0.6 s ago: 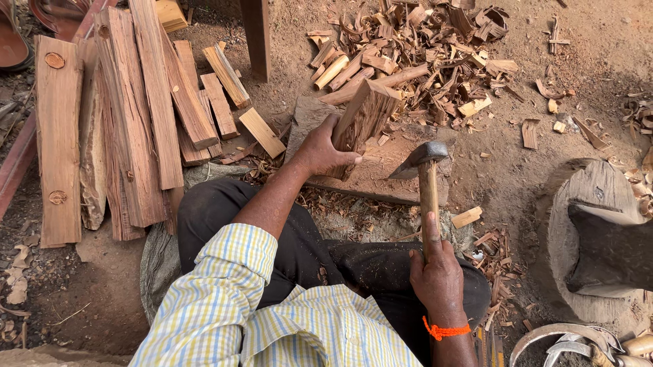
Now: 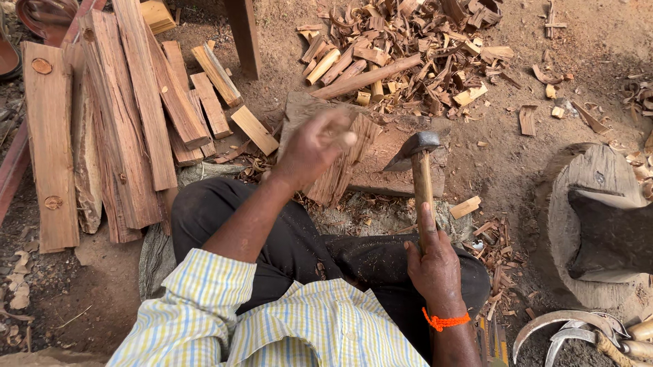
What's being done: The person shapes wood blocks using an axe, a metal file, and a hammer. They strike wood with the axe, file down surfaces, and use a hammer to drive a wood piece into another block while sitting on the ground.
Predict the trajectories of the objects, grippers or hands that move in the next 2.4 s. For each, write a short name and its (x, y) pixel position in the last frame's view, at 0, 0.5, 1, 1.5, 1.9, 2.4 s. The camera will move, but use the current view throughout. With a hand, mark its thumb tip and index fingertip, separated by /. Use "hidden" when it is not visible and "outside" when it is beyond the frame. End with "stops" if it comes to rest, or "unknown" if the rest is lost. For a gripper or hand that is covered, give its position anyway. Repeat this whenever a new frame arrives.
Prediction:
short reddish wood block: (342, 161) (342, 161) (342, 161) (322, 139) (312, 129) (354, 181)
left hand: (351, 139)/(344, 112) (391, 351)/(430, 318) (342, 217)/(321, 155) (275, 141)/(308, 159) (287, 139)/(294, 140) (325, 201)/(348, 183)

